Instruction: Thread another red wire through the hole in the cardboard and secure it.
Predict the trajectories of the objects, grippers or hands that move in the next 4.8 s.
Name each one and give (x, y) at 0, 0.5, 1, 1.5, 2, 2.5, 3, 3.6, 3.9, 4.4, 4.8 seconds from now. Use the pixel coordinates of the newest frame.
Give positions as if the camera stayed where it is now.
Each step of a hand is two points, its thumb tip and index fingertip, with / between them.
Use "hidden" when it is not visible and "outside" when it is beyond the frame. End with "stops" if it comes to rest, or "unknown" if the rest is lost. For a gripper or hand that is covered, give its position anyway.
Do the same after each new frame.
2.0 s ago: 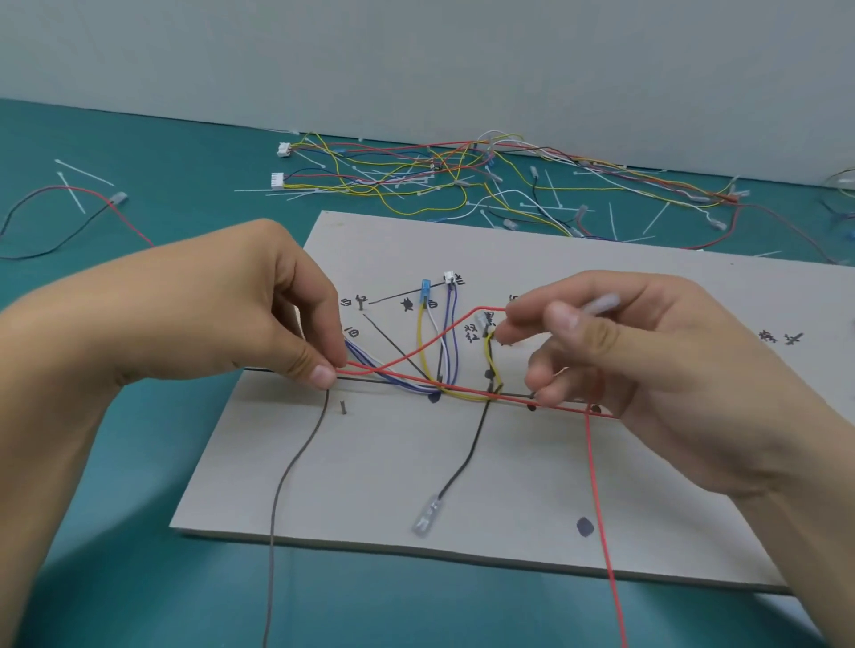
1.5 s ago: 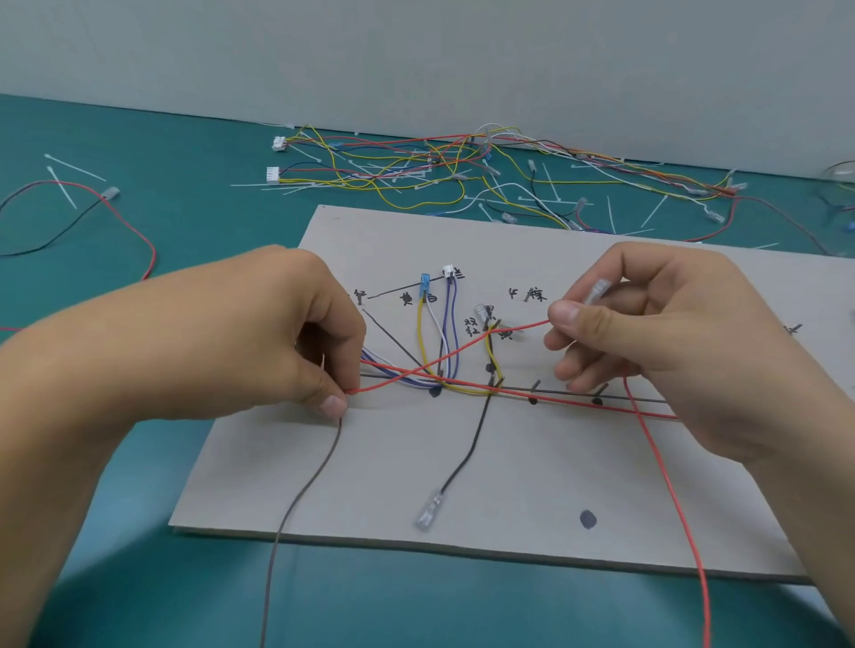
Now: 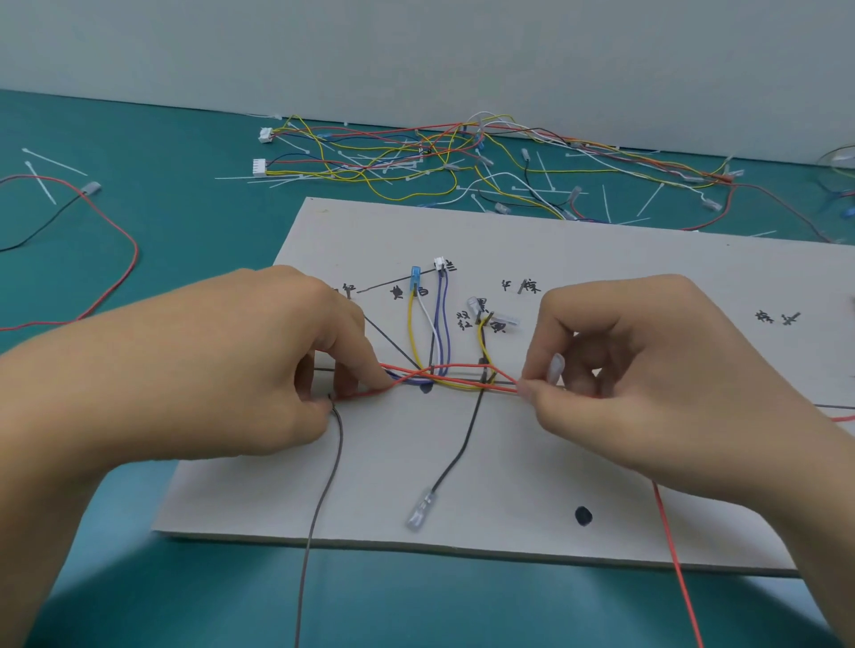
red wire with brown leads and connectors: (494, 370) (498, 400) (523, 371) (512, 372) (518, 366) (528, 346) (529, 332) (488, 364) (487, 378) (486, 377) (474, 374)
left hand: (326, 408)/(404, 399) (363, 386)/(403, 359) (327, 405)/(393, 407) (317, 409)/(383, 387) (343, 402)/(390, 356) (461, 371)/(461, 377) (459, 376)/(464, 368) (459, 377)/(512, 368) (461, 379)/(496, 367) (469, 331)/(492, 341) (463, 330)/(482, 339)
right hand: (530, 390)/(546, 394) (529, 425)/(545, 431) (545, 360)/(568, 364) (516, 353)/(536, 328) (521, 341)/(537, 325) (537, 317)/(536, 317) (545, 303)/(535, 315) (517, 293)/(510, 314) (507, 288)/(505, 308) (506, 290)/(505, 305) (500, 295)/(500, 306)

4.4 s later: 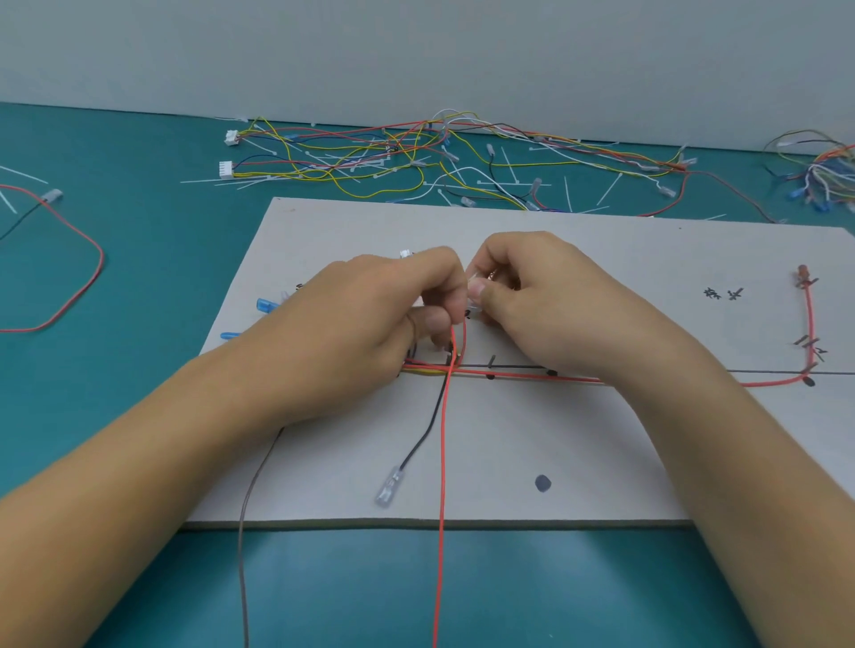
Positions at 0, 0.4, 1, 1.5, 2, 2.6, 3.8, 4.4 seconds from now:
red wire with brown leads and connectors: (452, 361) (441, 359) (433, 357) (423, 359) (438, 366) (434, 376) (493, 368) (518, 368)
left hand: (432, 318)/(452, 325) (427, 317)/(443, 323) (409, 294)/(429, 301) (404, 309)/(425, 314) (421, 331)/(431, 341) (441, 350)/(449, 327) (449, 358)/(455, 357) (446, 359)/(461, 360)
right hand: (469, 279)/(468, 292) (464, 283)/(465, 294) (467, 278)/(467, 291) (461, 285)/(462, 295) (459, 285)/(452, 294) (465, 279)/(443, 279) (520, 365)/(529, 386) (548, 366)/(548, 345)

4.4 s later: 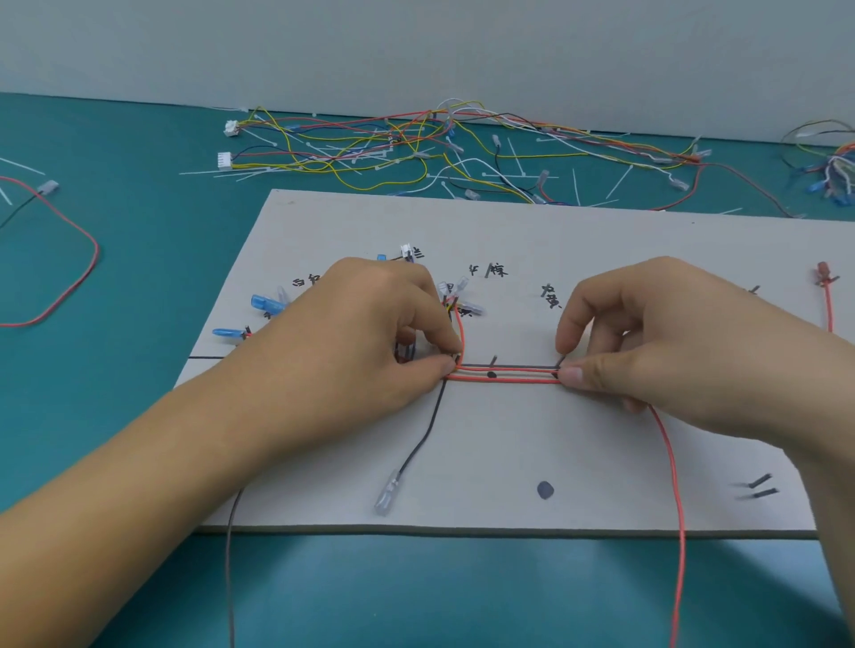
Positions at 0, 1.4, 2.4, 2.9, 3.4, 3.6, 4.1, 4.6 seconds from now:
red wire with brown leads and connectors: (521, 369) (541, 368) (568, 369) (583, 363) (588, 365) (588, 363) (554, 354) (448, 346)
left hand: (446, 358)/(462, 360) (495, 363)/(503, 374) (501, 359)/(498, 373) (501, 361)/(496, 374) (501, 362)/(493, 373) (502, 363)/(495, 372) (448, 357)/(451, 368) (367, 340)/(373, 317)
right hand: (552, 367)/(553, 345) (571, 366)/(575, 372) (619, 373)/(635, 383) (652, 362)/(685, 348) (706, 384)/(713, 373) (704, 379)/(700, 370) (666, 362)/(661, 362) (552, 347)/(565, 353)

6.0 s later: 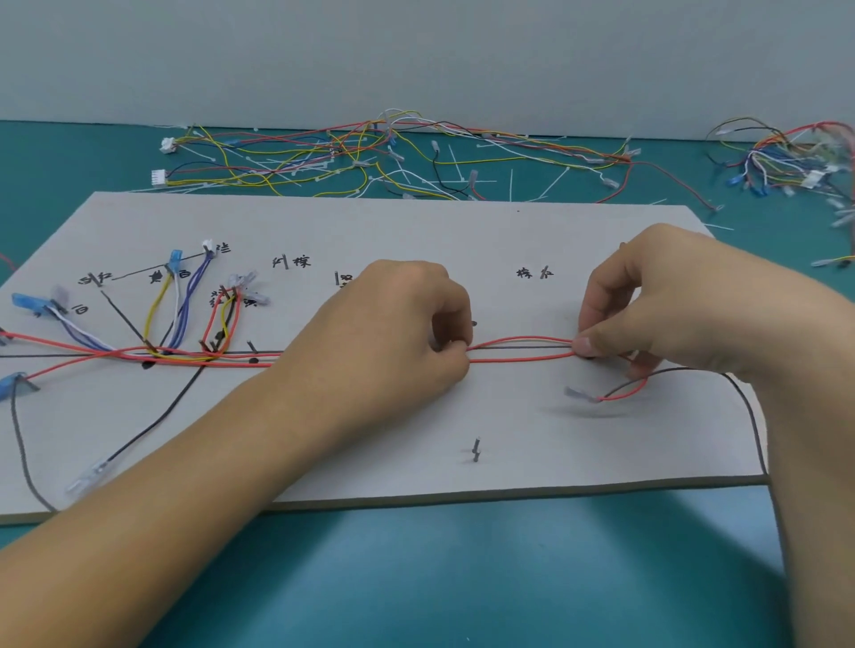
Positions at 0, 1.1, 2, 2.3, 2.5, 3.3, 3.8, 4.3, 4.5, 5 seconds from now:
red wire with brown leads and connectors: (274, 353) (238, 354) (262, 353) stops
left hand: (452, 341)/(463, 348) (423, 343)/(455, 353) (473, 338)/(498, 339) (470, 338)/(497, 338) (469, 338)/(498, 337) (470, 337)/(497, 339) (466, 335)/(495, 337) (467, 327)/(458, 332) (472, 323)/(455, 278) (461, 333)/(465, 317)
right hand: (576, 347)/(580, 336) (506, 341)/(516, 331) (548, 296)/(553, 311) (526, 274)/(545, 280) (523, 230)/(536, 241) (470, 240)/(462, 241) (442, 248)/(432, 261) (469, 290)/(469, 306) (475, 316)/(473, 341) (499, 346)/(482, 363)

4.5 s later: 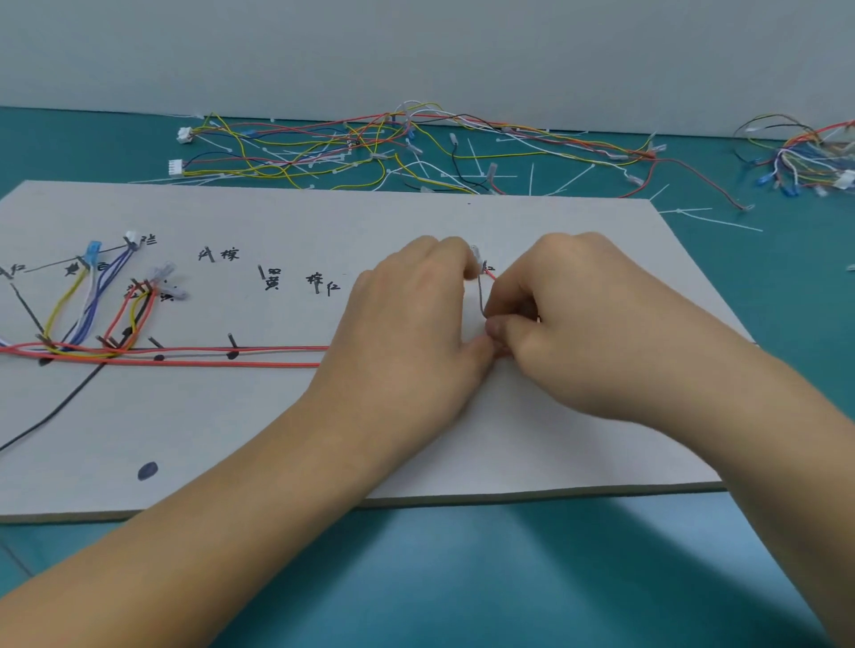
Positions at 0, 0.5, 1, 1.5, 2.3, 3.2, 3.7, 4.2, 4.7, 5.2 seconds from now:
red wire with brown leads and connectors: (281, 349) (279, 347) (282, 348) (282, 349) (159, 351) (105, 370) (108, 370) (92, 371) (164, 366) (246, 375)
left hand: (497, 323)/(479, 275) (485, 332)/(487, 316) (488, 327)/(522, 331) (517, 338)/(520, 342) (422, 325)/(419, 334) (413, 347)/(419, 352) (412, 347)/(419, 352) (418, 357)/(410, 354) (405, 345)/(401, 344) (504, 361)/(513, 344)
right hand: (500, 316)/(498, 341) (526, 347)/(509, 364) (589, 355)/(580, 355) (604, 356)/(599, 353) (598, 312)/(588, 309) (650, 340)/(646, 349) (635, 346)/(649, 348) (496, 300)/(483, 297) (430, 319)/(439, 323) (588, 339)/(608, 327)

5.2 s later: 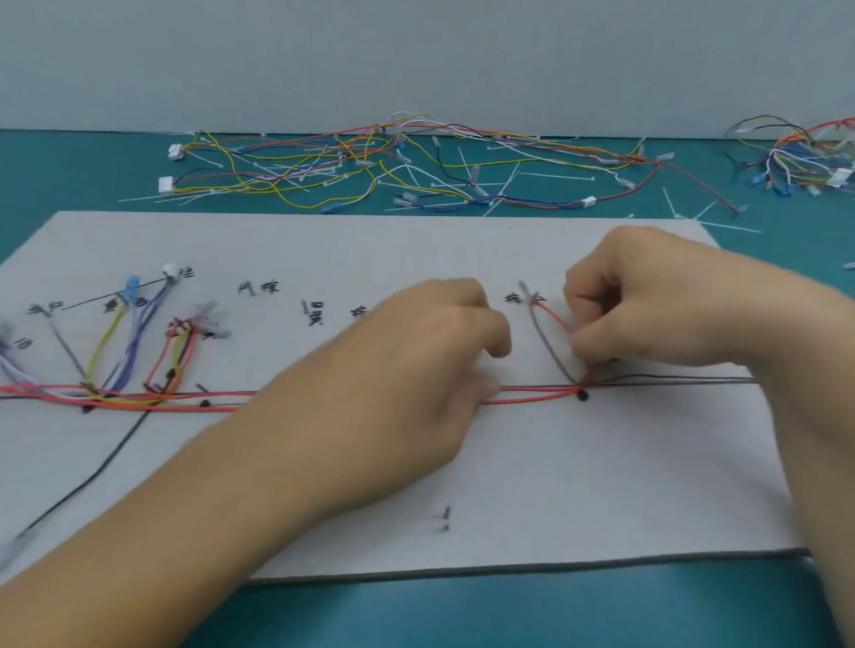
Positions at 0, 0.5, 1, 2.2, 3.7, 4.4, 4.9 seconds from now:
red wire with brown leads and connectors: (234, 393) (380, 386) (373, 389) (416, 379) (422, 381) (422, 380) (444, 376)
left hand: (495, 372)/(504, 355) (325, 411)/(338, 374) (318, 401)/(325, 374) (251, 356)/(225, 333) (177, 367)/(186, 344) (155, 434)/(164, 400) (198, 415)/(206, 388)
right hand: (582, 346)/(601, 334) (462, 377)/(469, 369) (451, 374)/(467, 384) (440, 376)/(464, 383) (451, 365)/(472, 378) (457, 367)/(482, 377) (485, 358)/(502, 368)

